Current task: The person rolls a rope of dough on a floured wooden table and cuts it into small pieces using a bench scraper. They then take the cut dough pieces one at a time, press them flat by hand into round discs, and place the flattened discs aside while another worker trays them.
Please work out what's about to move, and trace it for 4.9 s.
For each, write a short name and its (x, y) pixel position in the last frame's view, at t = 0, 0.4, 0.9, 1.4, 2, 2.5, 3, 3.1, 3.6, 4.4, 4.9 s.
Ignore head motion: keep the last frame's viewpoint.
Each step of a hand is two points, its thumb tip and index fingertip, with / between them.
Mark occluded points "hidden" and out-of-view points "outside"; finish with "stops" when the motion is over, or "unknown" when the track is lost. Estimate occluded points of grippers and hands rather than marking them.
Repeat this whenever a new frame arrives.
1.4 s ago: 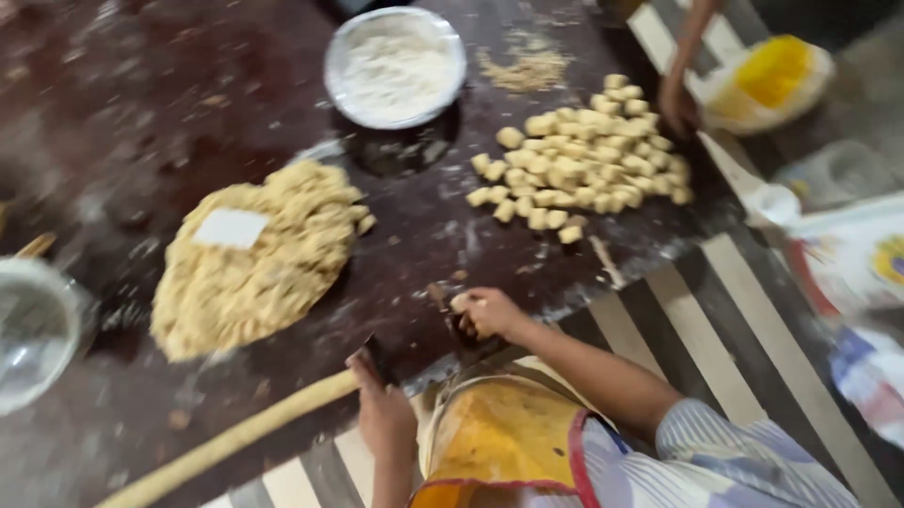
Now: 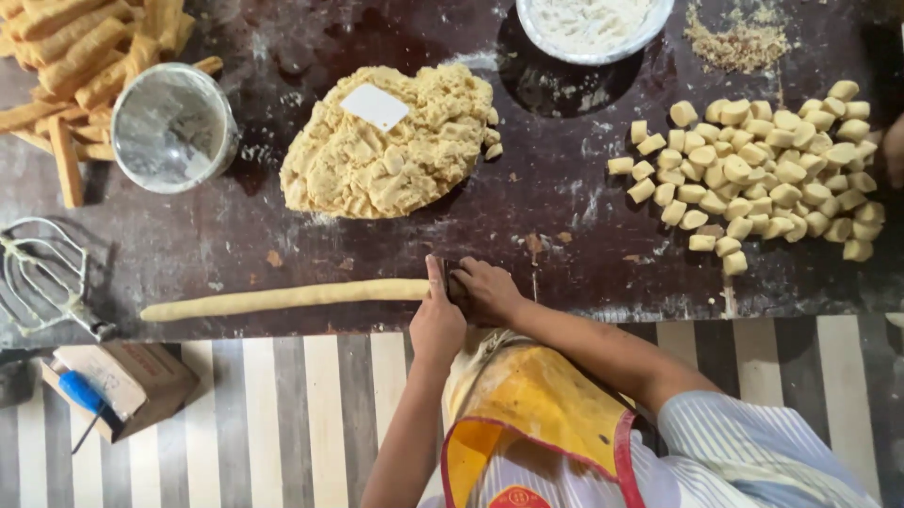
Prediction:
metal bench scraper: (446, 279) (423, 293) (418, 286) (407, 277) (423, 263) (447, 288) (396, 300) (399, 292) (404, 281) (384, 286) (375, 275)
handful of cut dough pieces: hidden (468, 280) (462, 275) (577, 271) (741, 266) (727, 242) hidden hidden hidden hidden hidden
handful of cut dough pieces: hidden hidden hidden hidden hidden hidden hidden (421, 293) (424, 291) (429, 287) (500, 284)
left hand: (448, 310)/(426, 259) (428, 325)/(403, 271) (422, 317)/(388, 268) (411, 306)/(388, 256) (420, 285)/(399, 240) (446, 306)/(438, 263) (392, 327)/(360, 288) (397, 321)/(364, 272) (405, 312)/(382, 264) (385, 316)/(354, 267) (380, 307)/(356, 259)
right hand: (456, 301)/(456, 279) (455, 285)/(455, 265) (457, 281)/(457, 270) (419, 290)/(426, 278) (783, 249)/(751, 237) (792, 240)/(781, 234) (433, 314)/(427, 276) (419, 311)/(415, 277) (415, 304)/(418, 280) (415, 290)/(416, 280) (392, 298)/(401, 287)

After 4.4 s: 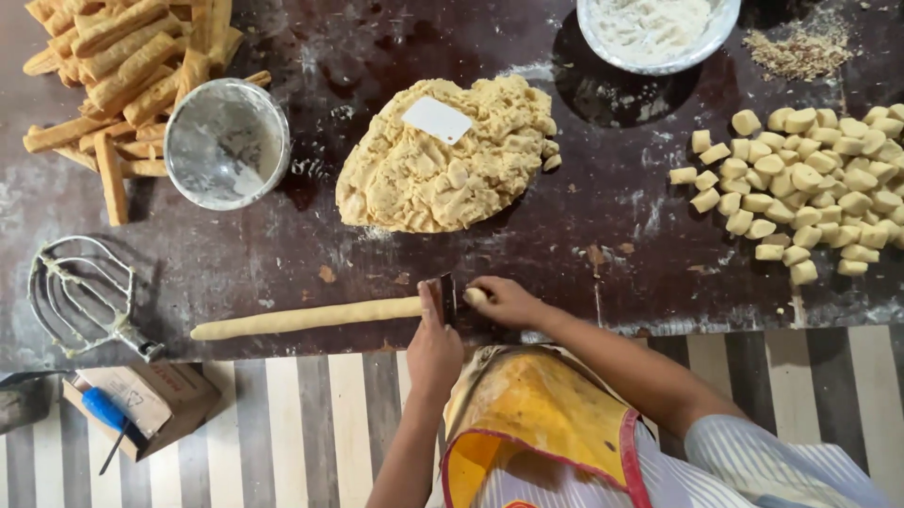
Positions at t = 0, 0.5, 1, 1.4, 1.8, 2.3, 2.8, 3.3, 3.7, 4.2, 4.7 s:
metal bench scraper: (448, 298) (432, 287) (451, 287) (454, 282) (454, 317) (410, 302) (393, 309) (400, 293) (388, 316) (413, 288) (399, 291)
handful of cut dough pieces: (476, 296) (550, 291) (627, 285) (696, 229) stops
handful of cut dough pieces: hidden hidden hidden hidden hidden (421, 301) (436, 297) (430, 300) (425, 302) (448, 285) (673, 241)
left hand: (448, 328)/(418, 280) (439, 319)/(411, 271) (450, 306)/(421, 260) (456, 309)/(430, 270) (452, 357)/(438, 327) (415, 336)/(390, 282) (406, 344)/(369, 297) (404, 324)/(381, 275) (412, 350)/(366, 302) (412, 319)/(387, 274) (401, 311)/(369, 280)
right hand: (470, 300)/(467, 290) (445, 310)/(453, 297) (642, 264)/(618, 263) (759, 223)/(746, 212) (527, 301)/(525, 288) (425, 299)/(427, 294) (436, 302)/(435, 291) (416, 312)/(419, 293) (416, 305)/(420, 300) (440, 292)/(444, 278) (680, 229)/(660, 217)

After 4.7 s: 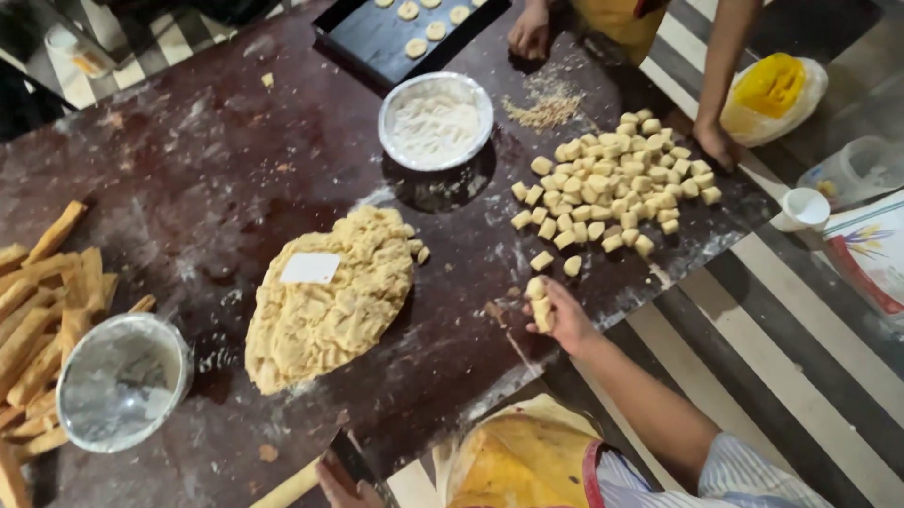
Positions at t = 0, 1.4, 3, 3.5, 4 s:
metal bench scraper: (350, 457) (327, 464) (299, 478) hidden hidden
handful of cut dough pieces: hidden hidden (355, 443) (506, 262) (503, 274)
left hand: (360, 478)/(315, 462) (344, 498)/(302, 459) outside/(269, 474) unknown
right hand: (546, 289)/(530, 286) (340, 477)/(328, 459) (354, 436)/(356, 437) (524, 255)/(513, 247) (432, 338)/(423, 337)

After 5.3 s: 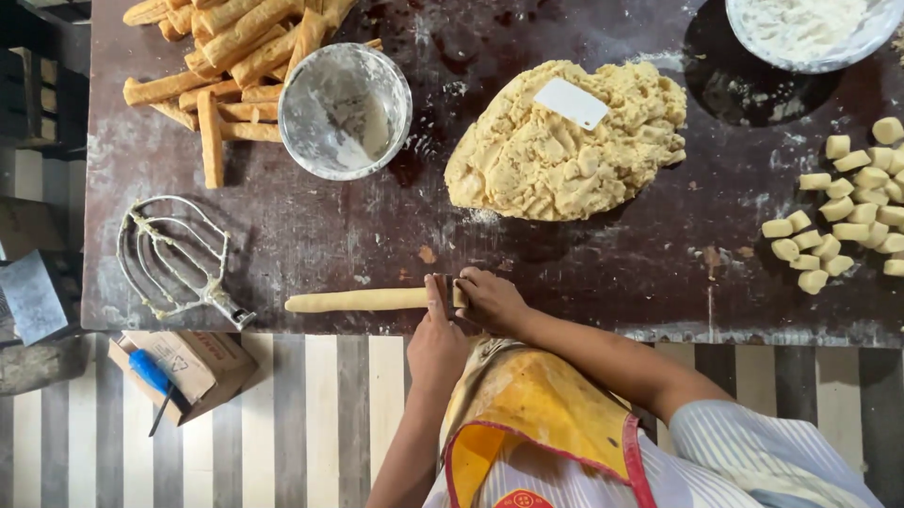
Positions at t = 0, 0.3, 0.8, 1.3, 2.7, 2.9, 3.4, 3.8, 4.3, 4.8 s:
metal bench scraper: (445, 295) (450, 293) (443, 291) (421, 298) hidden (434, 283) (416, 284) (430, 276) (414, 275) (393, 282)
handful of cut dough pieces: (459, 295) (462, 294) (466, 291) (470, 289) (780, 195) stops
left hand: (450, 327)/(422, 278) (454, 322)/(430, 276) (447, 323)/(422, 273) (431, 333)/(398, 287) unknown
right hand: (461, 313)/(457, 284) (459, 303)/(457, 285) (453, 304)/(453, 279) (466, 279)/(459, 284) (731, 219)/(731, 201) (598, 243)/(590, 232) (440, 297)/(436, 265) (439, 286)/(438, 273) (432, 293)/(428, 263) (446, 271)/(440, 270)

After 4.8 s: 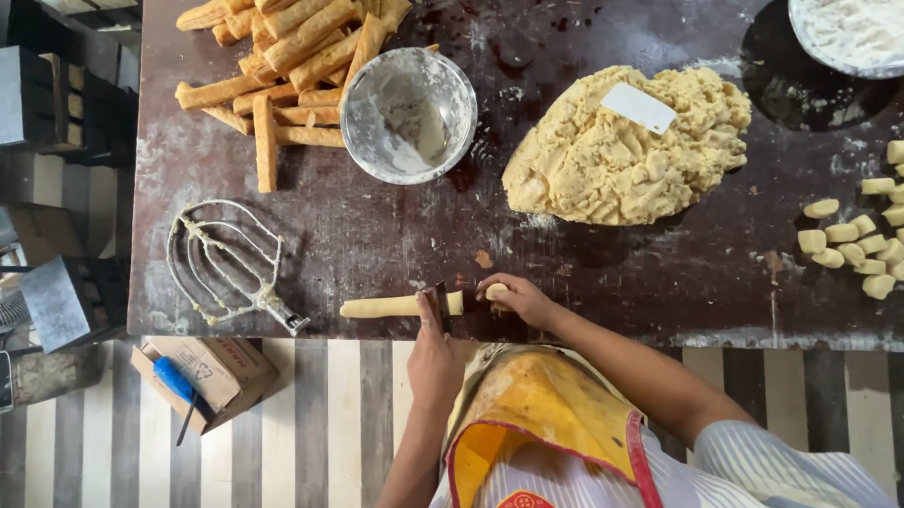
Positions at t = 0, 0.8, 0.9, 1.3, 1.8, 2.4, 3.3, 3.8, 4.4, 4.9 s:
metal bench scraper: (441, 305) (444, 285) (439, 290) (448, 297) (458, 304) (432, 299) (427, 302) (418, 306) (418, 293) hidden
handful of cut dough pieces: (497, 295) (597, 287) (656, 282) (808, 237) (807, 254) (807, 254) (807, 254) (807, 254) (807, 254) hidden
handful of cut dough pieces: hidden hidden hidden hidden hidden hidden (441, 302) (473, 296) (471, 292) (733, 259)
left hand: (456, 335)/(416, 293) (443, 316)/(418, 272) (437, 312)/(411, 273) unknown
right hand: (488, 294)/(480, 292) (603, 270)/(588, 272) (671, 267)/(657, 256) (820, 248)/(825, 230) (564, 282)/(558, 272) (456, 325)/(452, 285) (442, 315)/(444, 288) (467, 299)/(456, 290) (465, 295)/(466, 283) (766, 248)/(752, 230)

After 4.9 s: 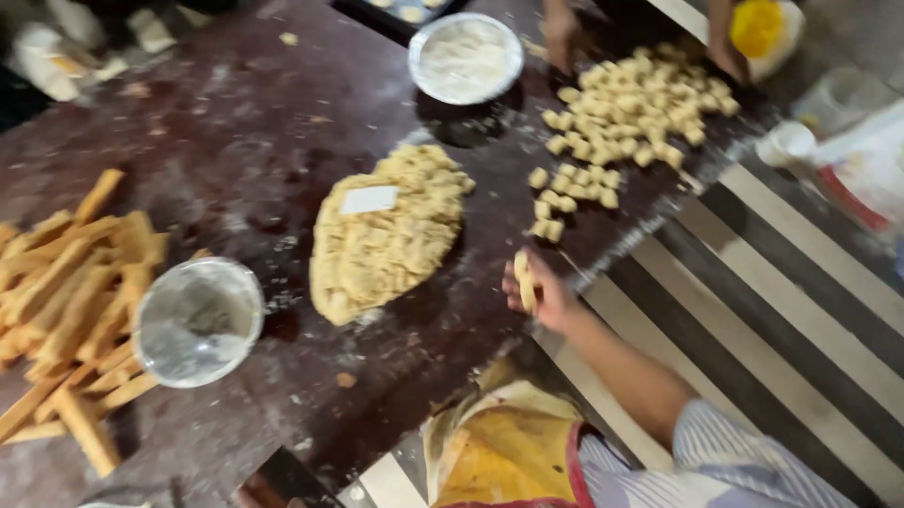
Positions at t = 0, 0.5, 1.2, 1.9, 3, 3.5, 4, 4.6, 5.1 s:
metal bench scraper: hidden hidden (292, 505) outside (281, 501) (299, 499) (284, 507) outside (284, 481)
rope of dough: outside outside outside outside outside hidden hidden (290, 491) (305, 468)
handful of cut dough pieces: (525, 281) (558, 242) hidden hidden hidden hidden hidden hidden hidden
handful of cut dough pieces: hidden hidden (316, 486) (342, 456) hidden (442, 338) (523, 178) hidden hidden
right hand: (534, 262)/(522, 255) (549, 250)/(541, 242) (335, 504)/(308, 475) (337, 467)/(335, 455) outside/(299, 488) (442, 316)/(430, 333) (429, 282)/(427, 282) (310, 492)/(289, 475) (317, 484)/(298, 453)

